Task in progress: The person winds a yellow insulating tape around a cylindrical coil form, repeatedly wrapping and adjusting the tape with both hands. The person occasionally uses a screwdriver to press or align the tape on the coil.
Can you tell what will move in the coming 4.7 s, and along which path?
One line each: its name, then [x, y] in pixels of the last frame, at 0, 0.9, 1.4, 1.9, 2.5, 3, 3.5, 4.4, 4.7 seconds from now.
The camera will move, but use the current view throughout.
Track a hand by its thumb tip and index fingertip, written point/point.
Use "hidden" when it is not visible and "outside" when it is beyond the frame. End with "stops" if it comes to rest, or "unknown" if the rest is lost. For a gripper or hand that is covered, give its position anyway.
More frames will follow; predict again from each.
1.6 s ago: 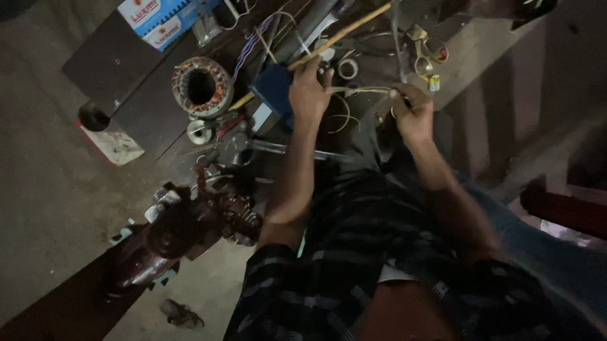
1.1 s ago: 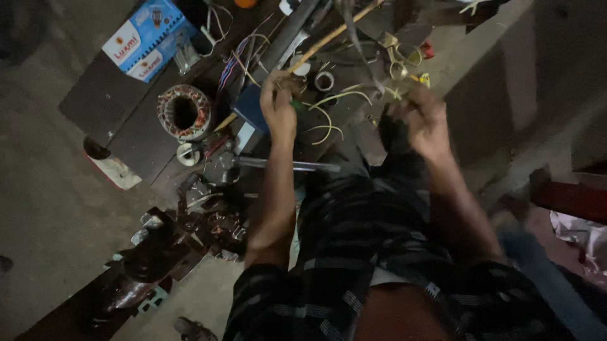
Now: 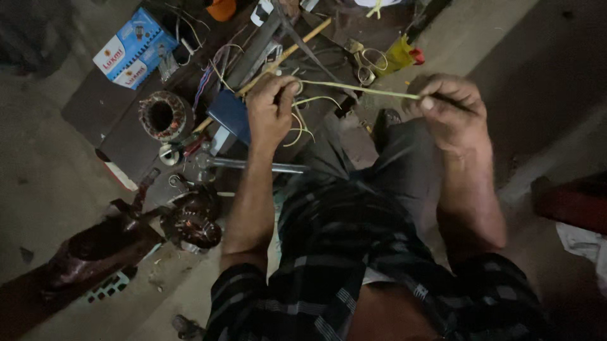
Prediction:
yellow tape strip: [360, 89] [389, 116] [401, 72] [402, 94] [388, 83] [374, 83] [345, 83] [345, 102] [352, 103]
green-handled screwdriver: hidden hidden [270, 24] hidden hidden hidden hidden [318, 66] [322, 60]
left hand: [295, 86]/[293, 81] outside [322, 34]/outside [382, 96]/[393, 72] [357, 108]/[353, 90] [378, 95]/[374, 71] [340, 72]/[341, 65] [314, 20]/[330, 42] [320, 10]/[334, 37]
right hand: [420, 106]/[415, 104] [401, 120]/[391, 119] [402, 86]/[406, 79] [409, 104]/[404, 100] [387, 92]/[389, 90] [378, 90]/[387, 84] [348, 88]/[348, 88] [325, 113]/[335, 116] [329, 110]/[345, 116]

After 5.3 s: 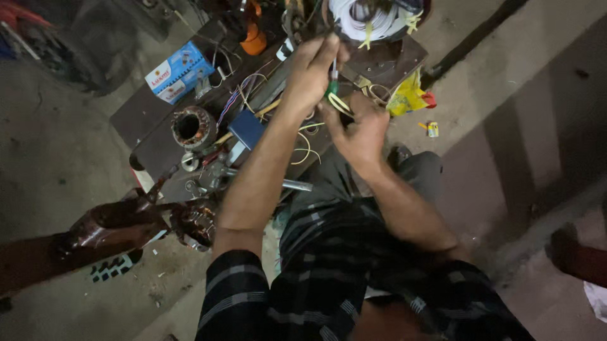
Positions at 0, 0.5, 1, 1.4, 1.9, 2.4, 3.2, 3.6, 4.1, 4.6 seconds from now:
yellow tape strip: [339, 103] [380, 100] [357, 112] [366, 106] [343, 111] [327, 105] [334, 107] [316, 128] [315, 131] [320, 122]
green-handled screwdriver: [334, 78] [356, 81] [343, 89] [351, 86] [339, 86] [331, 81] [326, 81] [319, 49] [318, 48] [315, 37]
left hand: [334, 39]/[344, 62] [342, 53]/[351, 73] [341, 58]/[347, 78] [344, 57]/[353, 75] [339, 58]/[344, 69] [341, 61]/[337, 62] [329, 60]/[337, 65] [314, 56]/[319, 54] [318, 51]/[326, 55] [314, 45]/[315, 54]
right hand: [326, 105]/[345, 114] [358, 109]/[374, 118] [340, 117]/[362, 124] [350, 115]/[365, 113] [337, 116]/[351, 115] [321, 111]/[334, 111] [324, 117]/[321, 119] [318, 128]/[322, 131] [319, 136]/[320, 136] [325, 129]/[324, 125]

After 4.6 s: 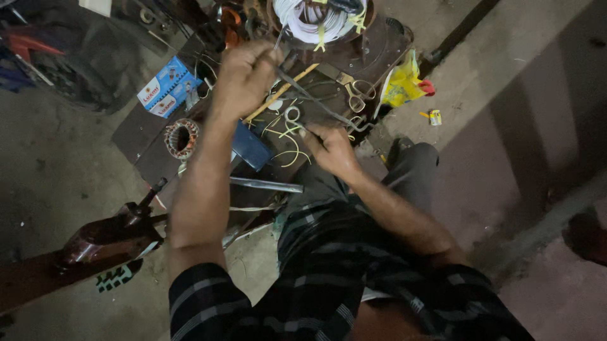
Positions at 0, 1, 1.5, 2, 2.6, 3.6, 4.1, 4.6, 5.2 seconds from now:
yellow tape strip: [298, 127] hidden hidden hidden [354, 76] [334, 21] [327, 8] [332, 6] [334, 10]
green-handled screwdriver: [276, 45] [288, 43] [294, 56] [289, 46] [260, 86] [275, 61] [284, 60] [283, 56] [293, 67]
left hand: [276, 54]/[279, 62] [289, 51]/[298, 57] [299, 62]/[307, 68] [291, 53]/[295, 57] [335, 72]/[337, 55] [303, 63]/[276, 36] [300, 60]/[294, 53] [301, 56]/[298, 48] [310, 78]/[302, 58]
right hand: [303, 133]/[303, 129] [358, 8]/outside [367, 7]/outside [358, 14]/outside [374, 74]/[358, 70] [344, 38]/[344, 39] [339, 22]/[341, 24] [346, 22]/[344, 22] [329, 2]/[332, 2]

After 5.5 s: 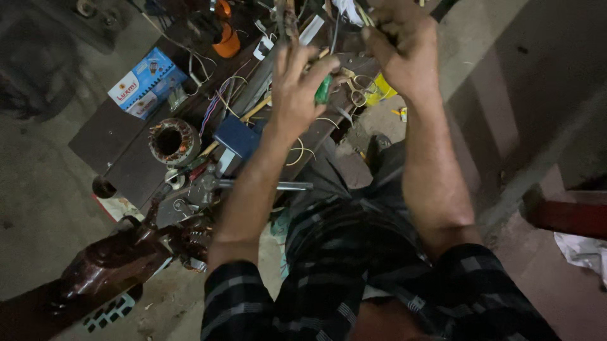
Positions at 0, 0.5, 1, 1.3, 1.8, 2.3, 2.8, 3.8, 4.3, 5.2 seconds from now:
yellow tape strip: [364, 16] [373, 28] [343, 42] [362, 52] [382, 47] [371, 31] [361, 14] [362, 50] [378, 92] [361, 43]
green-handled screwdriver: [326, 80] [339, 85] [325, 164] [311, 152] [291, 135] [274, 119] stops
left hand: [349, 81]/[335, 63] [365, 65]/[349, 81] [343, 146]/[333, 153] [294, 124]/[282, 114] [297, 117]/[285, 104] [340, 55]/[335, 52] [329, 64]/[326, 62] [331, 79]/[330, 69] [336, 96]/[336, 100] [308, 58]/[315, 67]
right hand: [368, 35]/[374, 17] [355, 38]/[366, 11] [359, 32]/[363, 22] [393, 46]/[387, 35] [381, 59]/[382, 60] [382, 54]/[382, 58] [370, 61]/[381, 33] [356, 65]/[364, 53] [399, 144]/[401, 148] [374, 58]/[389, 35]

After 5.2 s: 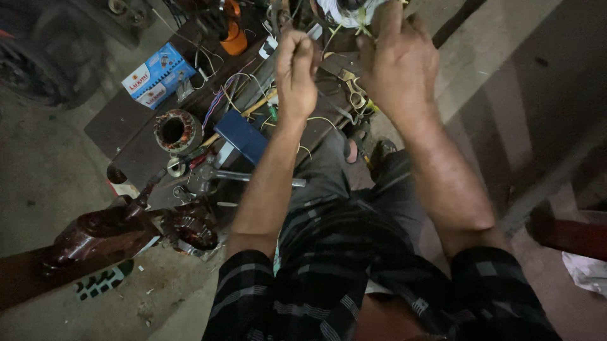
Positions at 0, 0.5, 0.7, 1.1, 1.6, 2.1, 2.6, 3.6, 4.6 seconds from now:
yellow tape strip: [358, 28] [349, 28] [350, 34] [342, 41] [342, 44] [339, 29] [340, 21] [334, 24] [341, 64]
left hand: [308, 42]/[314, 51] [330, 24]/[322, 22] [333, 18]/[337, 27] [335, 16]/[342, 23] [335, 19]/[337, 35] [333, 29]/[335, 40] [336, 30]/[333, 40] [331, 47]/[331, 41] [335, 64]/[348, 42]
right hand: [370, 44]/[384, 21] [352, 54]/[344, 45] [351, 55]/[343, 49] [339, 74]/[335, 49] [338, 102]/[342, 72] [352, 58]/[356, 42] [351, 23]/[351, 3] [343, 36]/[347, 34] [346, 93]/[347, 88]

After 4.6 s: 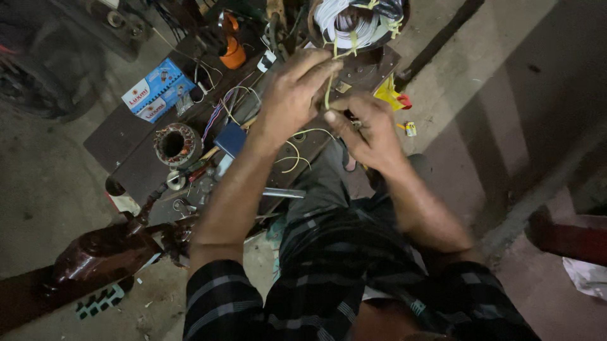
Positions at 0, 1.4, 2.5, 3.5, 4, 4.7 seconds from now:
yellow tape strip: [330, 83] [315, 86] [327, 45] [325, 56] [322, 52] [323, 61]
left hand: [325, 83]/[337, 62] [330, 70]/[324, 66] [323, 83]/[321, 76] [319, 94]/[315, 90] [305, 90]/[306, 84] [324, 85]/[334, 78]
right hand: [336, 111]/[337, 107] [343, 76]/[341, 76] [345, 48]/[324, 34] [356, 67]/[352, 70] [403, 52]/[397, 59] [359, 75]/[367, 74]

